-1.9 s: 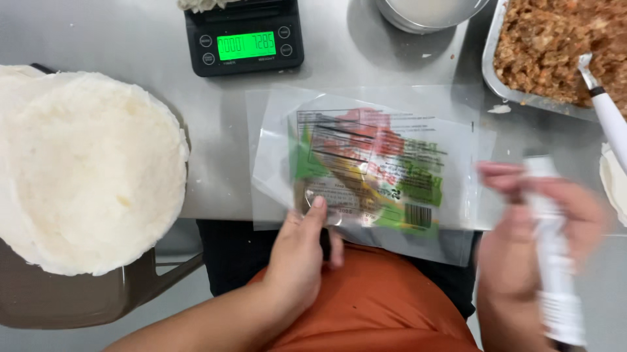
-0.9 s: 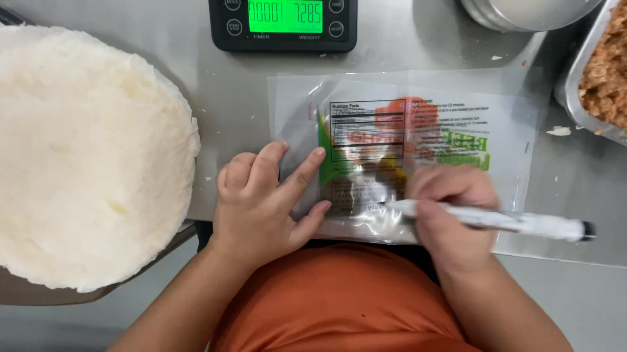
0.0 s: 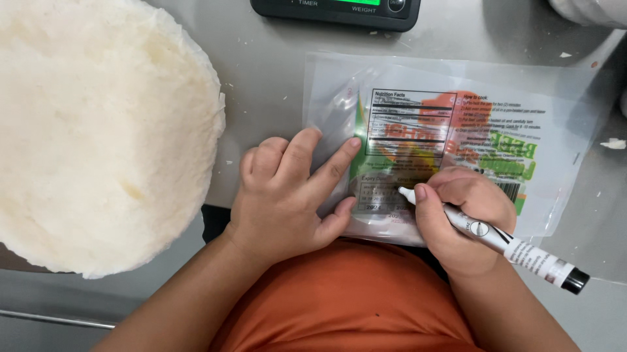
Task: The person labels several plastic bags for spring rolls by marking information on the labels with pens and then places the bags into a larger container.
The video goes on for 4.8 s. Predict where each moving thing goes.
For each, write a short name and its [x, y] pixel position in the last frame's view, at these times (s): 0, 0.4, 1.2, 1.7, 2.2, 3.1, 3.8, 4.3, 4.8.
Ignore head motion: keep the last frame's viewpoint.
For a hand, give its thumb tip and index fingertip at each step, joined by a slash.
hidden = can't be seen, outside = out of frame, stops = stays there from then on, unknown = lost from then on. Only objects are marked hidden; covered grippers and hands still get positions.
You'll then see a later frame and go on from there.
white marker pen: [495, 238] [501, 233] [520, 249] [528, 268] [522, 264] [556, 252] [571, 253] [585, 259] [576, 261]
printed clear plastic bag: [446, 152] [442, 154] [444, 155] [445, 157] [444, 157] [461, 157] [461, 150] [442, 160] [440, 159]
left hand: [353, 205]/[357, 147] [352, 204]/[358, 148] [353, 205]/[356, 150] [352, 205]/[356, 150] [353, 205]/[356, 150] [354, 202]/[357, 153] [353, 204]/[357, 152] [351, 223]/[349, 173] [348, 224]/[346, 173]
right hand: [420, 192]/[435, 207] [434, 189]/[448, 203] [448, 200]/[464, 219] [455, 219]/[469, 239] [456, 216]/[472, 234] [485, 205]/[499, 223] [496, 206]/[510, 228] [508, 219]/[527, 238] [495, 220]/[513, 240]

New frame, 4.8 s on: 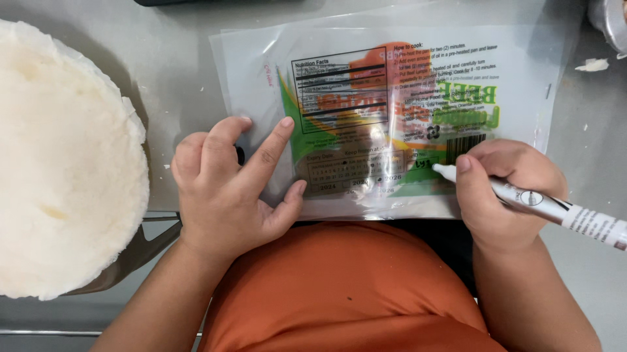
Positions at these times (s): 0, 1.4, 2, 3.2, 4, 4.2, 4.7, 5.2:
white marker pen: [539, 203] [565, 227] hidden [604, 139] [456, 182] [451, 188] [519, 175] [485, 190]
printed clear plastic bag: [387, 117] [461, 165] [461, 165] hidden hidden hidden hidden hidden
printed clear plastic bag: hidden hidden [461, 336] [389, 125] [403, 110] stops
right hand: [464, 161]/[480, 181] [580, 232]/[601, 165] unknown

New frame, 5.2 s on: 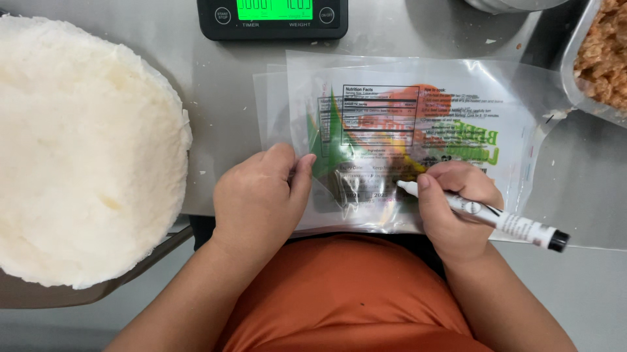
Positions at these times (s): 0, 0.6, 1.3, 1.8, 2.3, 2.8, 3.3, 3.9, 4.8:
white marker pen: [482, 212] [497, 226] [555, 224] [547, 225] [555, 220] [557, 222] outside outside outside
printed clear plastic bag: [411, 142] [411, 142] [404, 143] [401, 144] [402, 144] [400, 142] [398, 144] [412, 152] [412, 152]
left hand: [305, 163]/[282, 189] [305, 163]/[282, 187] [305, 165]/[280, 190] [304, 165]/[280, 189] [305, 165]/[280, 189] [304, 163]/[279, 189] [304, 165]/[282, 187] [409, 286]/[470, 231] [344, 333]/[359, 319]
right hand: [424, 182]/[439, 200] [431, 196]/[449, 217] [472, 188]/[480, 205] [463, 188]/[472, 208] [472, 187]/[484, 206] [476, 186]/[484, 204] [557, 190]/[559, 203] [485, 258]/[498, 267] [380, 316]/[369, 304]

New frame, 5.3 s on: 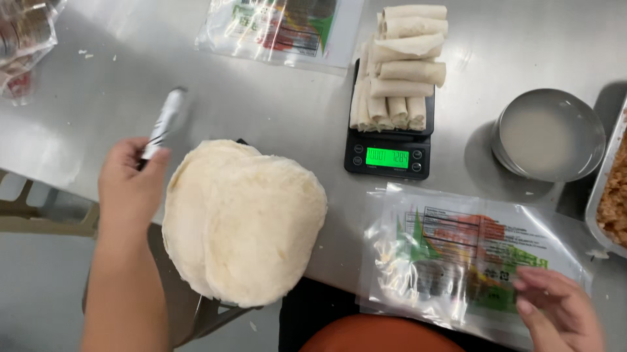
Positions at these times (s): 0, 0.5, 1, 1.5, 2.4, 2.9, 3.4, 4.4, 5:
white marker pen: [162, 129] hidden hidden hidden hidden [70, 1] stops
printed clear plastic bag: [475, 259] [475, 259] [485, 260] [492, 268] [343, 104] [281, 36] [278, 33] [273, 35] [236, 68]
black marker pen: [242, 142] [242, 142] [242, 142] [242, 142] [242, 142] [242, 142] [242, 142] [117, 45] [257, 38]
right hand: [519, 308]/[524, 282] [531, 322]/[533, 309] [576, 327]/[582, 316] [596, 340]/[605, 330] [581, 326]/[589, 317] unknown

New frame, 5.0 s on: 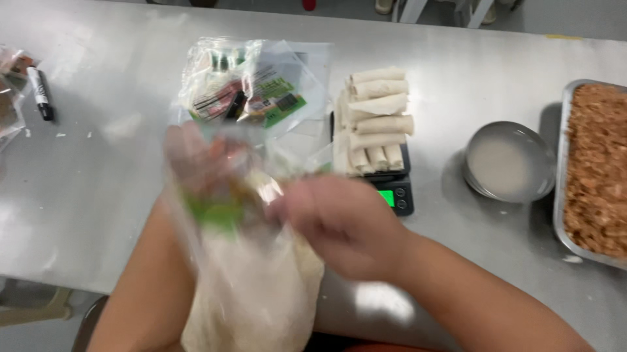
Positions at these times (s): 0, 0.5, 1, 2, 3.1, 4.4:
printed clear plastic bag: [240, 191] outside outside [418, 323] [387, 335] [516, 341]
black marker pen: [234, 110] [228, 125] stops
stack of spring roll wrappers: [253, 288] [253, 288] [253, 288] [217, 267] [229, 273] [229, 273]
left hand: [216, 133]/[217, 147] outside outside [265, 317]/[240, 260] outside outside
right hand: [304, 228]/[291, 228] outside outside [497, 345]/outside outside [409, 323]/[435, 264]

